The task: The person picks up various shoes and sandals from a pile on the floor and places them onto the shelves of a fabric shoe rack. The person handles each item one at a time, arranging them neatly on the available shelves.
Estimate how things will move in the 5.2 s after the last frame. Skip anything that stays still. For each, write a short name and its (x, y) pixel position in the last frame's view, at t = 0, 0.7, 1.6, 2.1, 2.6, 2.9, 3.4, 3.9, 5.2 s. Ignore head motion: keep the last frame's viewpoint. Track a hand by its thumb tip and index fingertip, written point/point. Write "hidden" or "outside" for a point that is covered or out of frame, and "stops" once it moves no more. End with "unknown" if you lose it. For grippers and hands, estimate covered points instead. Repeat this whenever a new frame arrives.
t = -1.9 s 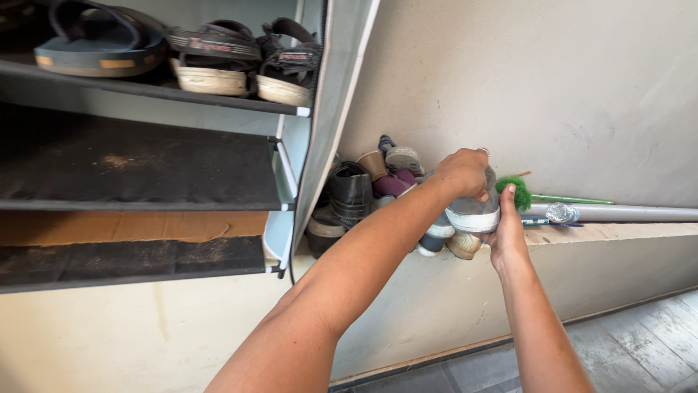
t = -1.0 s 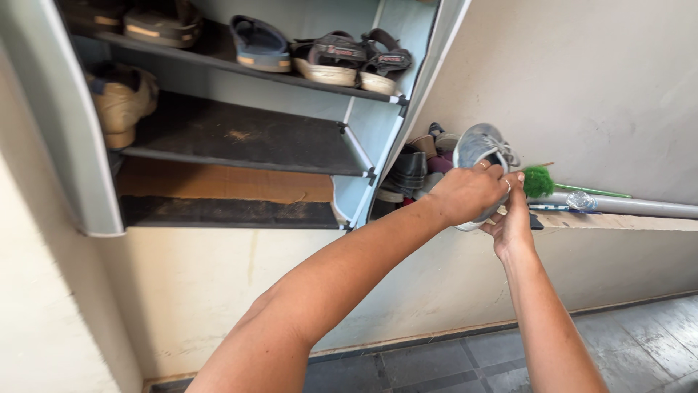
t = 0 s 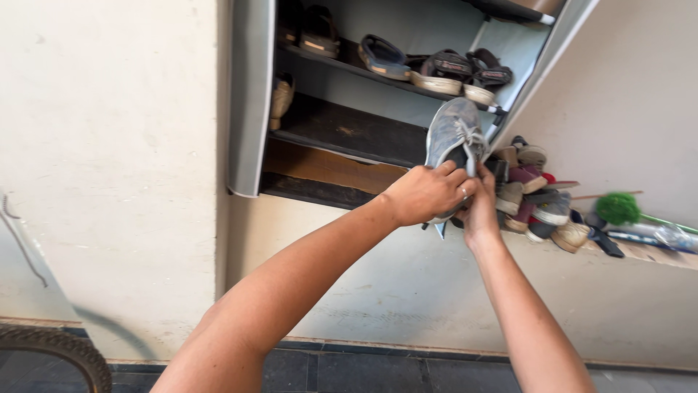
grey sneaker with white sole: (455, 148) (399, 137) (396, 141) (392, 140) (392, 142) (389, 142) (385, 139) (388, 140) (385, 132)
left hand: (451, 201)/(461, 187) (399, 171)/(410, 156) (403, 153)/(377, 130) (396, 174)/(370, 140) (393, 170)/(367, 140) (391, 172)/(366, 143) (384, 166)/(363, 139) (382, 164)/(367, 134) (480, 194)/(497, 183)
right hand: (473, 177)/(476, 162) (399, 190)/(415, 154) (395, 162)/(411, 137) (390, 160)/(407, 134) (395, 161)/(408, 134) (395, 162)/(406, 136) (395, 163)/(405, 134) (396, 167)/(407, 137) (497, 189)/(497, 188)

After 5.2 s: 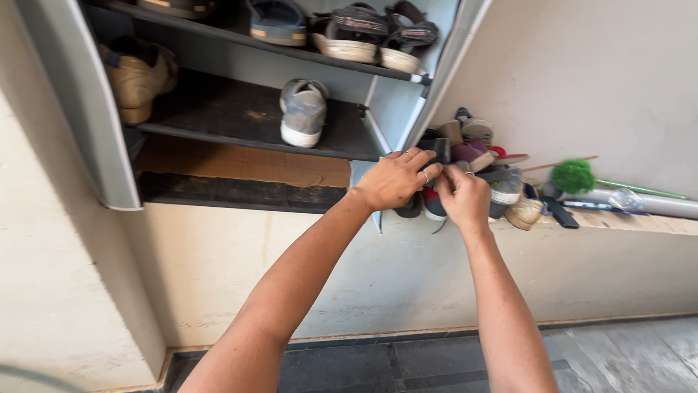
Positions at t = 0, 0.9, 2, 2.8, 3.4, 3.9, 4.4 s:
pair of small blue sandals: (472, 126) (472, 126) (469, 137) (483, 125) (505, 115) (501, 86) (400, 109)
left hand: (419, 181)/(438, 166) (453, 137)/(466, 122) (456, 131)/(458, 120) (488, 148)/(490, 142) (503, 153)/(509, 144) (468, 149)/(494, 135) (384, 186)/(403, 180)
right hand: (439, 173)/(440, 171) (521, 161)/(518, 162) (475, 151)/(472, 151) (497, 141)/(496, 141) (512, 132)/(516, 122) (501, 121)/(522, 103) (412, 154)/(433, 120)

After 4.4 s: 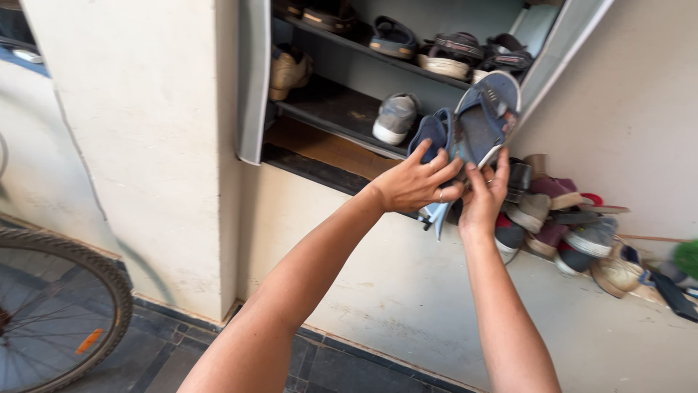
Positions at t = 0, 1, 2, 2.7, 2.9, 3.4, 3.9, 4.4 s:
pair of small blue sandals: (469, 129) (383, 200) (408, 200) (411, 201) (411, 201) (411, 200) (413, 193) (413, 193)
left hand: (441, 189)/(456, 185) (385, 240)/(387, 230) (408, 226)/(386, 200) (398, 229)/(394, 200) (399, 231)/(394, 199) (404, 230)/(392, 199) (405, 220)/(409, 190) (463, 223)/(466, 207)
right hand: (472, 168)/(502, 147) (397, 224)/(409, 211) (408, 213)/(416, 202) (409, 221)/(413, 207) (411, 221)/(415, 209) (402, 223)/(410, 209) (411, 217)/(414, 203) (462, 222)/(459, 213)

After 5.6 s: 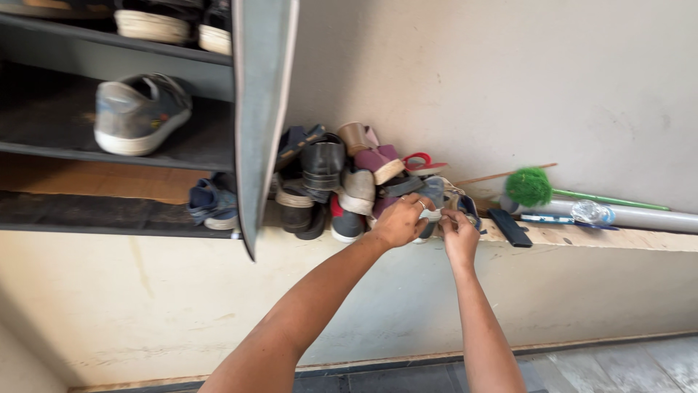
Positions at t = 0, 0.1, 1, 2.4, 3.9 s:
tan sneaker with blue lining: (462, 206) (462, 206) (452, 211) (465, 219) (447, 221)
left hand: (425, 221)/(431, 208) (433, 230)/(440, 216) (462, 250)/(459, 216) (448, 261)/(454, 230) (400, 286)/(417, 244)
right hand: (445, 217)/(443, 212) (457, 223)/(455, 218) (460, 262)/(465, 257) (443, 262)/(457, 258) (384, 278)/(442, 265)

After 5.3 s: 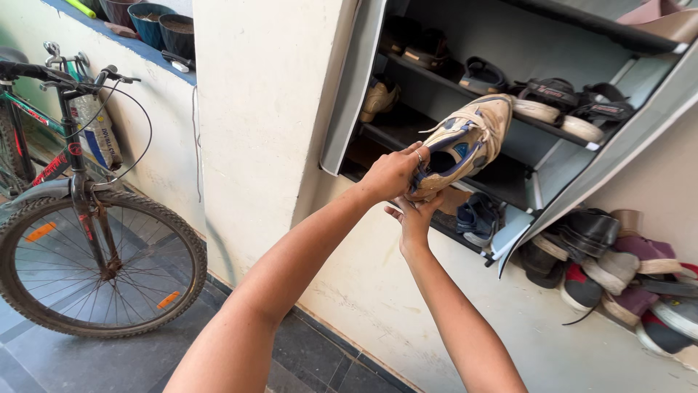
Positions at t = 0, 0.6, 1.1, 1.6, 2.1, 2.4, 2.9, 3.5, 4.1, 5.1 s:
tan sneaker with blue lining: (462, 144) (416, 133) (413, 123) (417, 118) (414, 122) (413, 118) (414, 117) (412, 119) (412, 115) (399, 109)
left hand: (408, 186)/(421, 164) (381, 162)/(388, 131) (399, 147)/(404, 118) (415, 132)/(415, 102) (413, 132)/(416, 101) (408, 140)/(413, 103) (409, 135)/(416, 105) (403, 141)/(401, 104) (403, 136)/(402, 103) (465, 184)/(478, 164)
right hand: (397, 191)/(437, 183) (368, 170)/(406, 164) (389, 158)/(413, 155) (404, 147)/(439, 129) (401, 147)/(439, 125) (401, 146)/(432, 120) (403, 145)/(431, 120) (399, 152)/(434, 125) (401, 150)/(432, 127) (478, 187)/(491, 165)

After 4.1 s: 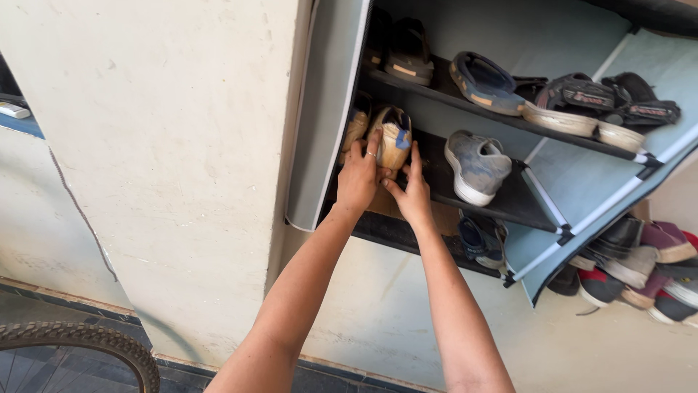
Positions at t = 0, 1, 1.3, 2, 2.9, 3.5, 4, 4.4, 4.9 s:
tan sneaker with blue lining: (392, 138) (371, 133) stops
pink wedge sandal with brown heel: (639, 207) (639, 207) (639, 207) (639, 207) (602, 205) (621, 205) (689, 198) outside outside
left hand: (388, 169)/(378, 128) (503, 230)/(515, 203) (585, 264)/(595, 248) (664, 280)/(681, 267) (595, 218)/(600, 188) (631, 211)/(646, 192) (696, 215)/outside outside outside
right hand: (384, 182)/(417, 145) (520, 231)/(533, 202) (596, 265)/(608, 243) outside (625, 240)/(633, 224) (617, 236)/(641, 214) (671, 221)/outside outside outside

